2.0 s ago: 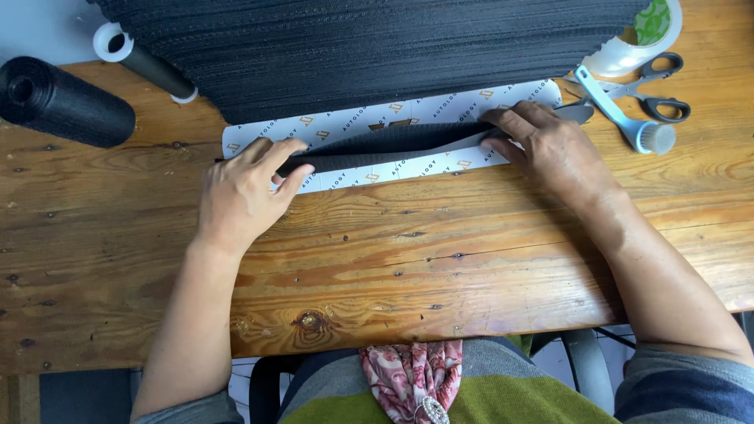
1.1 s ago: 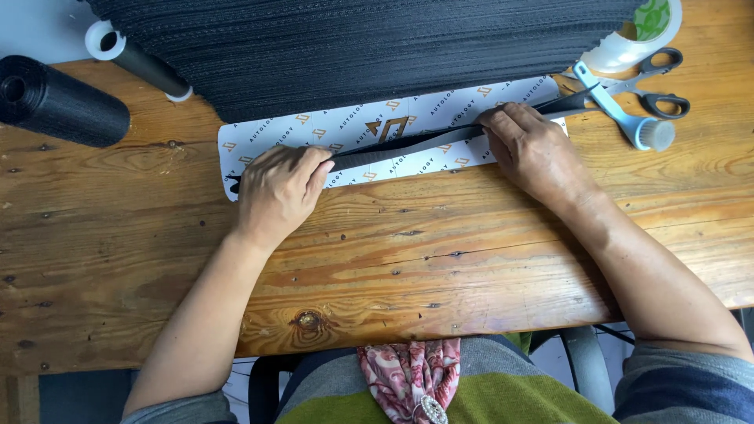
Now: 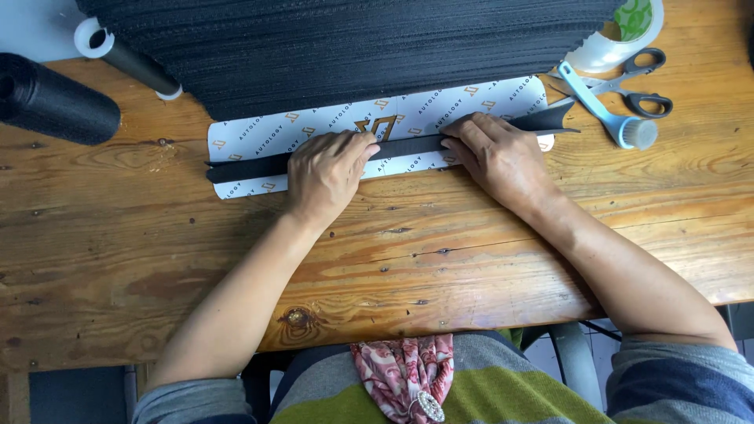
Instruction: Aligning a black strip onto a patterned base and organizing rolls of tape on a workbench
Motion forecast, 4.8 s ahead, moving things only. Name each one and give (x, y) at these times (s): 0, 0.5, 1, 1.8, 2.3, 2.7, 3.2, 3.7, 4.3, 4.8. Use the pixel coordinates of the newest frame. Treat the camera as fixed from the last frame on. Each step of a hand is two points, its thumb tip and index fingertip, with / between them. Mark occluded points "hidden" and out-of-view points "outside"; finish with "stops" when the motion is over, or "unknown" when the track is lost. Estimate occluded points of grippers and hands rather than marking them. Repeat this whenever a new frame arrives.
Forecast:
black textured strip: (395, 147) (381, 142) (380, 142) (382, 141) (394, 148) (410, 153) (413, 146) (423, 132) (433, 127) (432, 129)
left hand: (370, 146)/(372, 137) (360, 138)/(355, 139) (366, 139)/(353, 143) (366, 139)/(353, 146) (374, 144)/(374, 148) (390, 151)/(390, 153) (367, 147)/(367, 138) (309, 142)/(306, 133) (277, 146)/(273, 139) (281, 154)/(277, 131)
right hand: (446, 136)/(451, 134) (528, 117)/(532, 101) (543, 105)/(546, 97) (492, 127)/(503, 109) (452, 142)/(466, 136) (438, 148)/(449, 146) (446, 138)/(451, 140) (465, 121)/(472, 120) (476, 111)/(484, 113) (467, 119)/(478, 122)

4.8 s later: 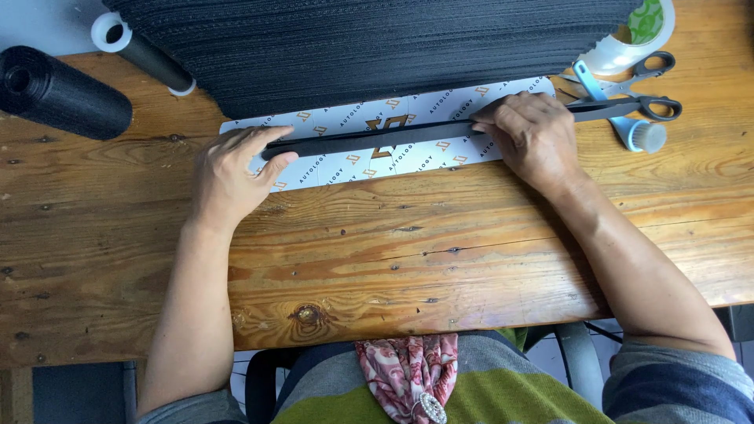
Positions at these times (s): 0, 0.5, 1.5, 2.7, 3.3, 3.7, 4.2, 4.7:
black textured strip: (445, 130) (435, 133) (433, 137) (403, 132) (397, 133) (396, 132) (398, 122) (396, 128)
left hand: (294, 153)/(291, 130) (306, 143)/(308, 142) (370, 141)/(370, 142) (350, 132)/(350, 132) (351, 130)/(343, 134) (355, 133)/(347, 130) (355, 141)/(349, 112) (350, 143)/(351, 118)
right hand: (479, 120)/(490, 123) (468, 122)/(477, 128) (462, 128)/(472, 132) (500, 122)/(507, 111) (523, 121)/(531, 102) (528, 120)/(534, 103) (505, 134)/(501, 112) (485, 155)/(491, 120)

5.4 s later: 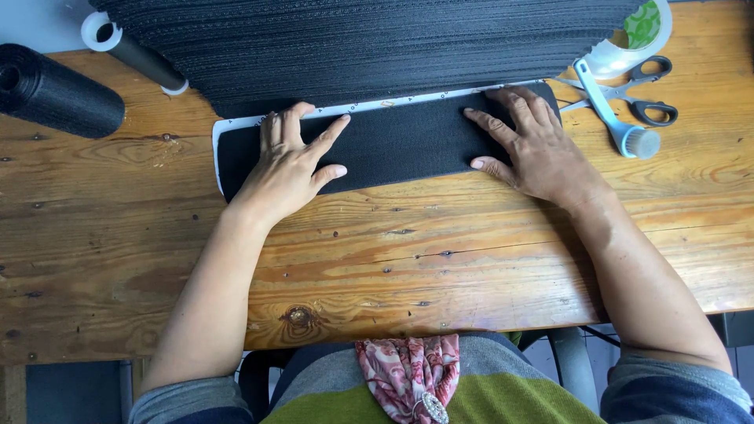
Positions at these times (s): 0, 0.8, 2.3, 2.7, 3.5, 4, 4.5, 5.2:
black textured strip: (386, 144) (395, 137) (382, 121) (379, 119) (380, 117) (378, 111) (380, 108) (379, 126)
left hand: (341, 169)/(343, 123) (282, 211)/(271, 123) (227, 131)/(222, 129) (221, 145)/(215, 140) (213, 128)/(206, 143) (214, 130)/(210, 137) (216, 122)/(197, 147) (210, 151)/(202, 159)
right hand: (471, 163)/(471, 114) (516, 167)/(517, 106) (533, 123)/(531, 116) (540, 107)/(552, 124) (543, 103)/(545, 114) (552, 94)/(598, 111) (549, 89)/(559, 105) (560, 114)/(558, 133)

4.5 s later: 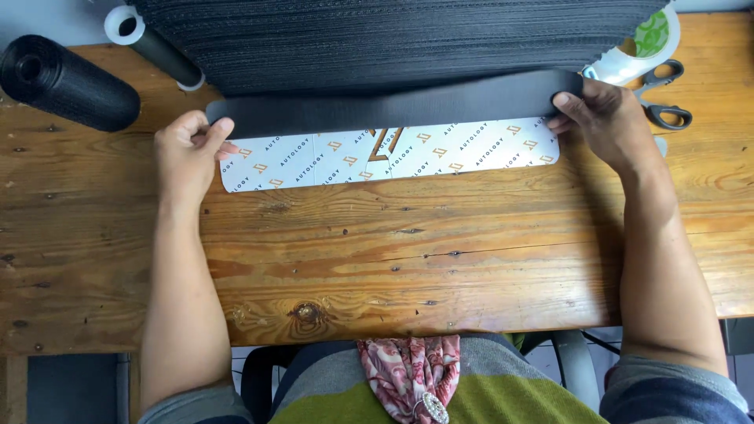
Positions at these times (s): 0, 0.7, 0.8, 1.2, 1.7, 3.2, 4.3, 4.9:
black textured strip: (391, 111) (389, 128) stops
left hand: (228, 120)/(209, 144) (222, 148)/(214, 156) (224, 145)/(218, 157) (226, 138)/(223, 153) (223, 164)/(221, 151) (238, 176)/(235, 174) (232, 145)/(228, 135) (247, 187)/(228, 105)
right hand: (557, 97)/(566, 113) (567, 121)/(565, 140) (562, 115)/(563, 140) (557, 107)/(563, 137) (567, 131)/(560, 135) (552, 154)/(554, 139) (552, 132)/(551, 123) (544, 165)/(548, 76)

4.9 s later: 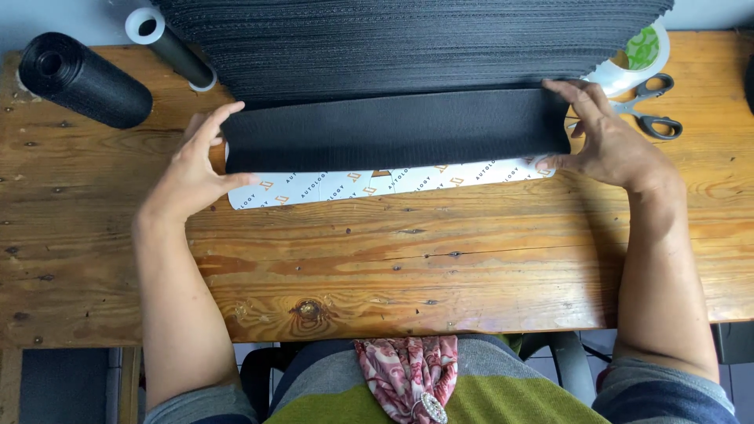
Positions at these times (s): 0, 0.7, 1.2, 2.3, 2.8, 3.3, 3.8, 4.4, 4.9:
black textured strip: (396, 132) (404, 138) (406, 137) (416, 139) stops
large white plastic roll: hidden hidden hidden hidden outside (579, 109) (539, 253) (530, 271) (560, 298)
left hand: (255, 185)/(240, 105) (272, 198)/(266, 129) (275, 207)/(271, 133) (253, 135)/(253, 117) (295, 185)/(289, 137) (303, 199)/(319, 162) (302, 195)/(314, 155) (309, 197)/(312, 154) (311, 197)/(314, 155)
right hand: (543, 169)/(546, 84) (538, 176)/(532, 116) (535, 174)/(526, 130) outside unknown

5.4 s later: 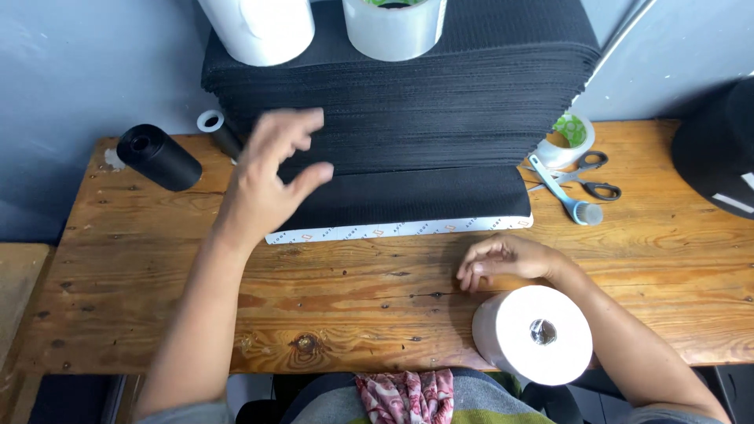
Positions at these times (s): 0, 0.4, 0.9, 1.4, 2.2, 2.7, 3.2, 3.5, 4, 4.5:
clear tape roll with green core: (394, 21) (402, 25) (383, 29) (340, 308) (331, 324) stops
large white plastic roll: (258, 24) (258, 24) (258, 24) (258, 24) (261, 23) (213, 30) (187, 235) (198, 254) stops
left hand: (333, 171)/(322, 118) (390, 57)/(391, 8) (372, 64)/(344, 20) (316, 343)/(315, 331) (282, 13)/outside (193, 7)/outside (218, 271)/(146, 244) (220, 286)/(155, 263) (292, 241)/(303, 200) (281, 212)/(286, 208)
right hand: (474, 267)/(462, 275) (469, 235)/(461, 212) (464, 234)/(455, 210) (461, 234)/(453, 210) (459, 236)/(453, 205) (459, 236)/(453, 205) (458, 240)/(451, 205) (474, 238)/(459, 204) (480, 223)/(474, 201) (504, 201)/(506, 196)

